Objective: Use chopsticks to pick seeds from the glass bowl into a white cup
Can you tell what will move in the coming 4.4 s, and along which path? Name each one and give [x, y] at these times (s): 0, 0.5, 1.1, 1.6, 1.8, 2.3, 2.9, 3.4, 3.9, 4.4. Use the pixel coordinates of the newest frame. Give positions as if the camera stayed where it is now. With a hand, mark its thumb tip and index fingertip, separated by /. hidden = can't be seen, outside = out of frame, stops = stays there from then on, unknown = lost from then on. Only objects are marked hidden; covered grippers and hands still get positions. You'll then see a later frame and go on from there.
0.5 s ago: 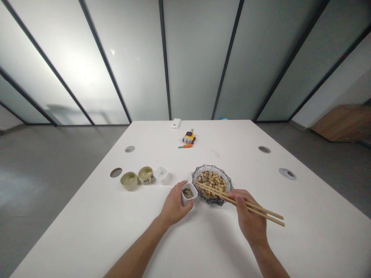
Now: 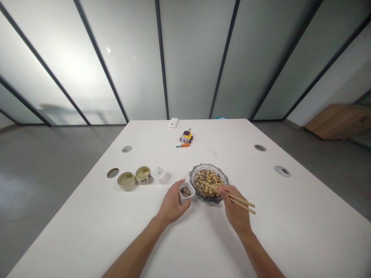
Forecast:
pair of wooden chopsticks: [227, 195] [232, 195] [232, 198] [237, 199] [236, 200] [231, 198] [235, 199] [232, 197] stops
right hand: [221, 189]/[217, 190] [227, 188]/[221, 190] [225, 191]/[221, 194] [229, 191]/[223, 193] [232, 192]/[224, 196] [224, 191]/[220, 193] [230, 191]/[223, 195] [225, 190]/[221, 193] stops

